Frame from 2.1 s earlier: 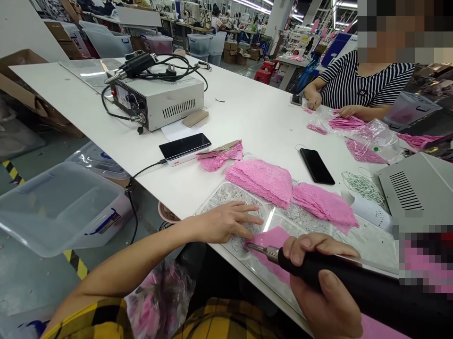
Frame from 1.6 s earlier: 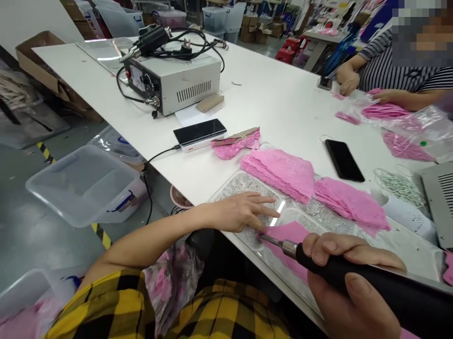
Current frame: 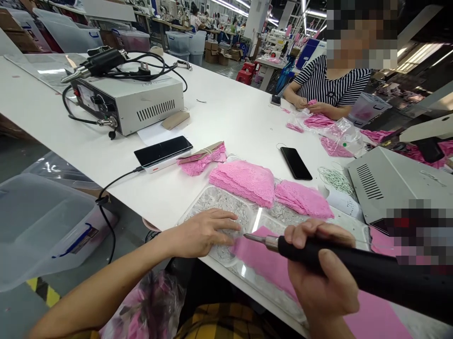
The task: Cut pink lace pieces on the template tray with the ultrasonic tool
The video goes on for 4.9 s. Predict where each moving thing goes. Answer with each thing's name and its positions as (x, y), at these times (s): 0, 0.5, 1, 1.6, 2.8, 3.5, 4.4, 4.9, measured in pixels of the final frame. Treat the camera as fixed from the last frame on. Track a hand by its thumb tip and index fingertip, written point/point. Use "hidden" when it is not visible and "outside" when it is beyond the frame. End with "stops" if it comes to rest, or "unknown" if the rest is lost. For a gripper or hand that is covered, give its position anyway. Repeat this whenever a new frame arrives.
black-handled ultrasonic tool: (365, 270) (405, 260) (384, 254) (386, 254) (362, 256) (429, 282) (426, 274) (452, 290)
left hand: (214, 235)/(233, 248) (220, 245)/(247, 254) (221, 245)/(247, 252) (220, 247)/(244, 256) (220, 247)/(241, 256) (244, 238)/(263, 238) (249, 245)/(264, 239) (248, 244)/(265, 239)
right hand: (322, 249)/(324, 234) (350, 233)/(353, 228) (334, 228)/(339, 223) (337, 232)/(342, 227) (315, 236)/(320, 231) (374, 250)/(376, 246) (372, 247)/(376, 243) (388, 257)/(391, 252)

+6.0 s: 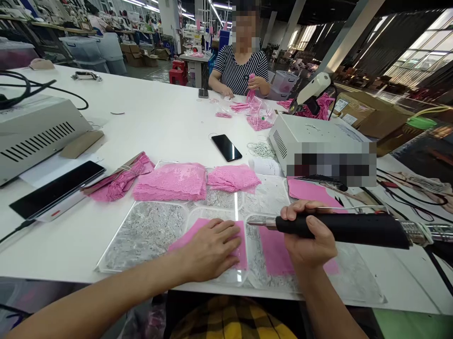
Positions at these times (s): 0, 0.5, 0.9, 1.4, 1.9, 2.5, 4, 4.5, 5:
black-handled ultrasonic tool: (341, 229) (335, 226) (329, 224) (327, 221) (351, 240) (341, 239) (344, 244) (395, 247) (366, 237)
left hand: (239, 259)/(242, 243) (240, 259)/(246, 239) (240, 260)/(245, 239) (241, 261)/(246, 241) (240, 291)/(249, 274) (239, 297)/(247, 278) (238, 298)/(247, 278) (253, 299)/(259, 282) (278, 284)/(276, 259)
right hand: (307, 219)/(308, 210) (304, 218)/(305, 209) (297, 215)/(299, 208) (296, 213)/(298, 209) (314, 233)/(313, 227) (306, 229)/(305, 224) (306, 237)/(305, 231) (346, 232)/(347, 225) (327, 224)/(328, 218)

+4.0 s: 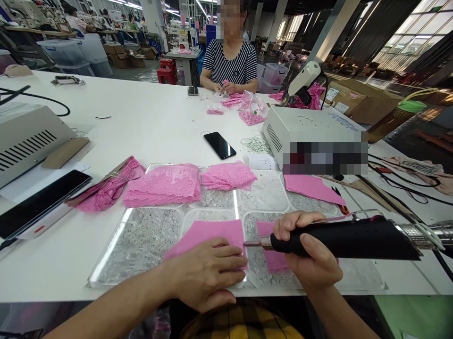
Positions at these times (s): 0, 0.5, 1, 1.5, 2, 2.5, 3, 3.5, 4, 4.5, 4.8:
black-handled ultrasonic tool: (343, 239) (396, 238) (365, 229) (362, 228) (360, 227) (383, 240) (373, 236) (391, 250) (386, 248) (407, 239) (395, 236)
left hand: (238, 302)/(247, 280) (254, 303)/(260, 284) (279, 283)/(276, 257) (280, 293)/(281, 260) (281, 294)/(282, 260) (282, 295)/(280, 269) (281, 295)/(279, 270) (279, 302)/(279, 281) (280, 302)/(283, 278) (273, 288)/(281, 251) (273, 288)/(281, 249)
right hand: (304, 235)/(302, 228) (345, 225)/(345, 218) (325, 218)/(325, 212) (324, 219)/(324, 211) (319, 216)/(322, 211) (342, 231)/(339, 223) (331, 228)/(329, 222) (350, 243)/(345, 234) (346, 241)/(341, 233) (364, 225)/(365, 218) (356, 223)/(356, 217)

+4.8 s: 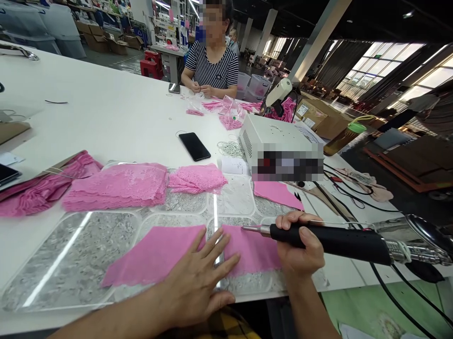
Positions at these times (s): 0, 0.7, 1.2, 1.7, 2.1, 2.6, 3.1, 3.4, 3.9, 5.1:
black-handled ultrasonic tool: (330, 241) (335, 238) (362, 247) (357, 244) (378, 252) (372, 246) (369, 246) (367, 243) (368, 240) (359, 237)
left hand: (229, 296)/(240, 256) (229, 295)/(241, 256) (228, 292)/(242, 254) (229, 292)/(242, 254) (242, 258)/(250, 253) (262, 243)/(263, 237) (258, 244)/(265, 235) (256, 244)/(264, 236) (256, 242)/(265, 236) (288, 282)/(279, 254)
right hand: (302, 229)/(303, 223) (307, 225)/(310, 220) (330, 233)/(333, 227) (326, 230)/(329, 225) (344, 235)/(346, 228) (338, 233)/(341, 226) (335, 232)/(339, 225) (333, 231)/(338, 224) (335, 228)/(339, 222) (323, 226)/(324, 218)

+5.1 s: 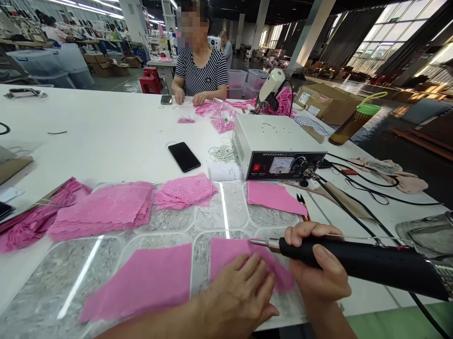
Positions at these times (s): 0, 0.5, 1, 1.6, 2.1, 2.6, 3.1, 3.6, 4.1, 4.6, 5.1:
black-handled ultrasonic tool: (361, 264) (346, 257) (417, 278) (411, 285) (423, 287) outside outside outside outside outside outside
pink lace piece: (241, 252) (241, 252) (241, 252) (241, 252) (241, 252) (241, 252) (241, 252) (241, 252) (241, 252) (241, 260) (214, 266)
left hand: (283, 314)/(274, 276) (282, 316)/(273, 277) (280, 312)/(279, 279) (278, 315)/(278, 279) (276, 314)/(278, 280) (279, 321)/(283, 285) (276, 317)/(283, 285) (276, 318)/(283, 285) (278, 320)/(284, 287) (283, 299)/(286, 295) (189, 246)/(187, 253)
right hand: (317, 247)/(317, 237) (307, 241)/(309, 234) (354, 257)/(354, 248) (350, 262)/(351, 254) (360, 264)/(359, 257) (382, 283)/(380, 273) (386, 287)/(382, 277) (418, 310)/(407, 295) (428, 311)/(422, 295) (440, 294)/(448, 284) (311, 321)/(308, 306)

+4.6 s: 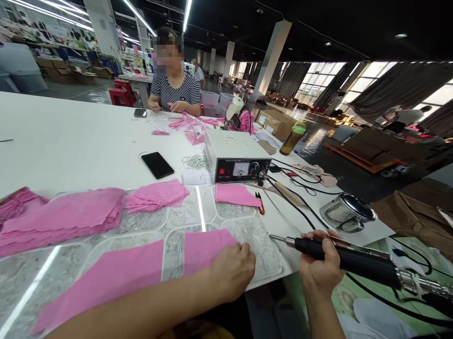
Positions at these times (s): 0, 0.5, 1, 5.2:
black-handled ultrasonic tool: (347, 261) (279, 265) stops
pink lace piece: (209, 250) (184, 248) (138, 274) hidden
left hand: (242, 274)/(245, 271) (160, 231)/(158, 239) (88, 290)/(80, 297) (108, 248)/(118, 247)
right hand: (323, 239)/(328, 232) (260, 282)/(261, 276) (169, 281)/(163, 283) unknown

